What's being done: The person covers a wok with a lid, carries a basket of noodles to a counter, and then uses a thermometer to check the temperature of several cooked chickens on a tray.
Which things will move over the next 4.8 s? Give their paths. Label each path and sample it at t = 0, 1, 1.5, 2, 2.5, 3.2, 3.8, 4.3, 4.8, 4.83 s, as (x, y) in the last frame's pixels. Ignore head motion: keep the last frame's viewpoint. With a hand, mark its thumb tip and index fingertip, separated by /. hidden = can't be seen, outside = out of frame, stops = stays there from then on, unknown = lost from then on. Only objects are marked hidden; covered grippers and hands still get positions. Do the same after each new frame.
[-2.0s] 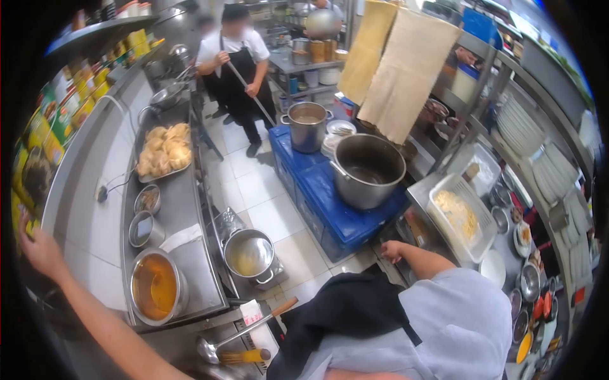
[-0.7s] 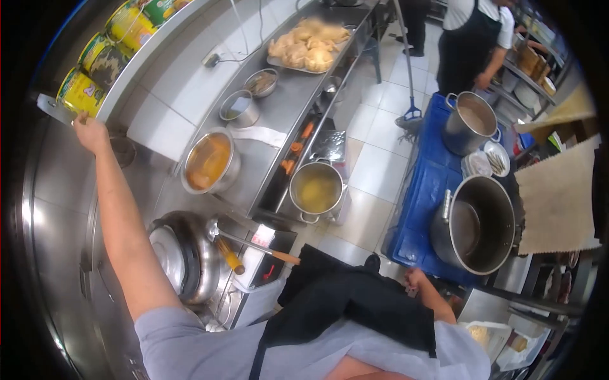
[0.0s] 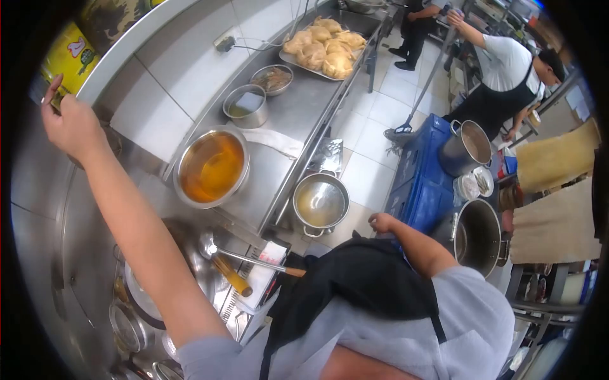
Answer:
small white probe thermometer: hidden hidden hidden hidden hidden hidden (379, 99) (390, 128) (381, 109) (381, 107)
left hand: (66, 96)/(62, 74) (44, 155)/(34, 140) (45, 158)/(38, 144) (38, 189)/(31, 187) (37, 199)/(30, 196) (38, 200)/(28, 199) (41, 196)/(30, 198) (44, 189)/(33, 192) (37, 204)/(28, 208) (36, 205)/(27, 210)
right hand: (372, 226)/(370, 223) (339, 66)/(333, 56) (339, 65)/(333, 57) (339, 65)/(333, 57) (332, 59)/(332, 49) (331, 61)/(330, 52) (378, 105)/(378, 99) (390, 131)/(387, 128) (344, 63)/(337, 58) (342, 63)/(336, 58)

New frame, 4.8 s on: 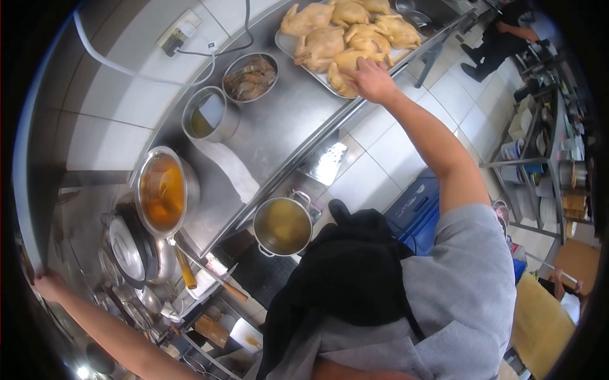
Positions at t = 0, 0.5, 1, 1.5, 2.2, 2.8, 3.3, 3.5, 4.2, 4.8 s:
small white probe thermometer: (396, 151) (389, 122) hidden hidden hidden hidden hidden hidden hidden hidden
left hand: (39, 266)/(35, 270) (42, 268)/(38, 272) (112, 222)/(108, 216) (440, 80)/(449, 76) (485, 39)/(493, 43) (527, 97)/(528, 102) (561, 139)/(560, 143) (549, 142)/(548, 146) (532, 126)/(531, 129) (534, 122)/(531, 124)
right hand: (351, 82)/(344, 70) (387, 128)/(388, 121) (439, 222)/(445, 213) (505, 178)/(510, 171) (555, 209)/(558, 213) (562, 254)/(562, 257) unknown

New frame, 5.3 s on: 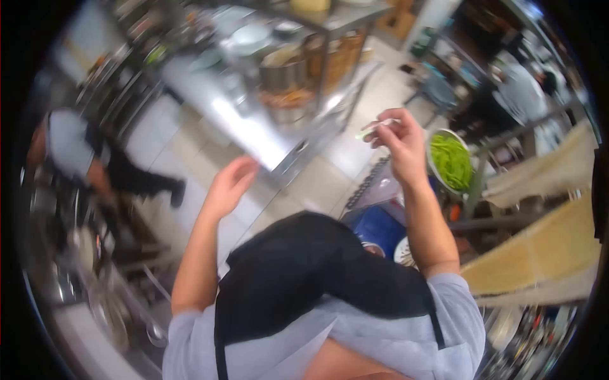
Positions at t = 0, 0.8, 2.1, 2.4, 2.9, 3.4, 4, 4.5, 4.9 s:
small white probe thermometer: (371, 130) (181, 210) outside outside outside outside outside stops
left hand: (252, 175)/(255, 162) (183, 223)/(185, 225) outside outside outside outside outside (337, 377)/outside outside
right hand: (380, 126)/(380, 119) (175, 200)/(170, 194) outside outside outside outside outside stops

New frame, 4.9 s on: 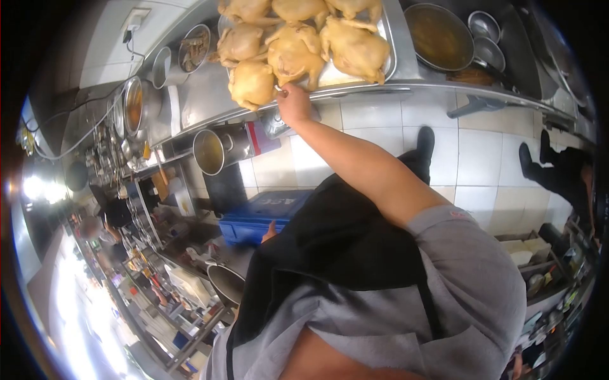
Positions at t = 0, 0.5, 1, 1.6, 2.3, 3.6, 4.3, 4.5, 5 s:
small white probe thermometer: (279, 89) (285, 90) (288, 99) (279, 91) (279, 89) (281, 87) (282, 90) (282, 91) (287, 93)
left hand: (282, 229)/(270, 216) (270, 219)/(262, 206) (269, 206)/(265, 198) unknown
right hand: (280, 92)/(281, 92) (289, 94)/(293, 94) (298, 107)/(296, 105) (283, 97)/(286, 93) (282, 93)/(286, 91) (283, 91)/(286, 91) (283, 92)/(287, 91) (286, 95)/(289, 92) (291, 98)/(293, 93)

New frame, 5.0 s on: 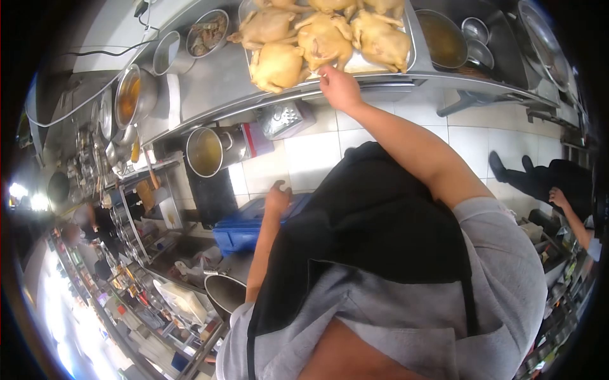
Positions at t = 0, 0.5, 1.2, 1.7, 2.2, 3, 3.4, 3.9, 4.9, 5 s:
small white probe thermometer: (318, 75) (356, 80) (357, 104) (337, 110) (359, 136) (398, 147) (395, 142) (402, 144) (303, 87) (297, 87)
left hand: (289, 190)/(283, 184) (255, 97)/(253, 93) (254, 40)/(241, 37) (249, 77)/(245, 72) (320, 77)/(323, 69) (322, 62)/(332, 62) (328, 64)/(335, 63) (285, 47)/(283, 39) (251, 74)/(255, 77) (251, 73)/(256, 77)
right hand: (323, 80)/(324, 75) (358, 88)/(357, 88) (359, 108)/(359, 111) (339, 114)/(342, 116) (361, 137)/(364, 140) (402, 149)/(406, 150) (398, 145)/(402, 145) (403, 145)/(407, 147) (308, 94)/(307, 91) (300, 91)/(299, 89)

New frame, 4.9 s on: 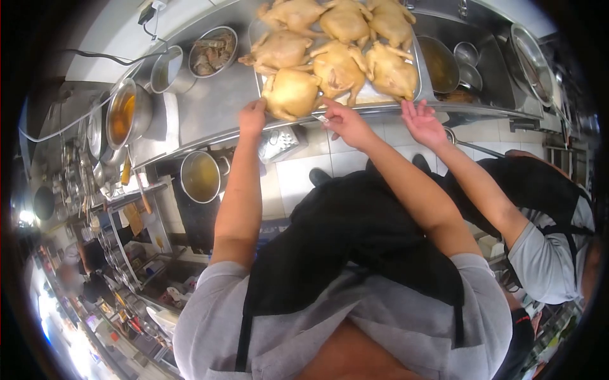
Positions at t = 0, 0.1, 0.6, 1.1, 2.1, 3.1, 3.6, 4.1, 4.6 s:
small white probe thermometer: (322, 118) (315, 117) (304, 103) (303, 111) (343, 149) (345, 146) (343, 144) (332, 129) (338, 123)
left hand: (264, 100)/(265, 103) (264, 99)/(266, 103) (268, 91)/(266, 95) (278, 83)/(271, 71) (305, 98)/(300, 71) (312, 95)/(306, 71) (311, 95)/(304, 69) (317, 97)/(312, 72) (269, 90)/(254, 69)
right hand: (326, 125)/(325, 122) (318, 122)/(317, 120) (302, 109)/(302, 108) (304, 117)/(306, 116) (343, 150)/(342, 151) (344, 148)/(343, 148) (341, 148)/(340, 147) (332, 138)/(332, 138) (335, 131)/(336, 132)

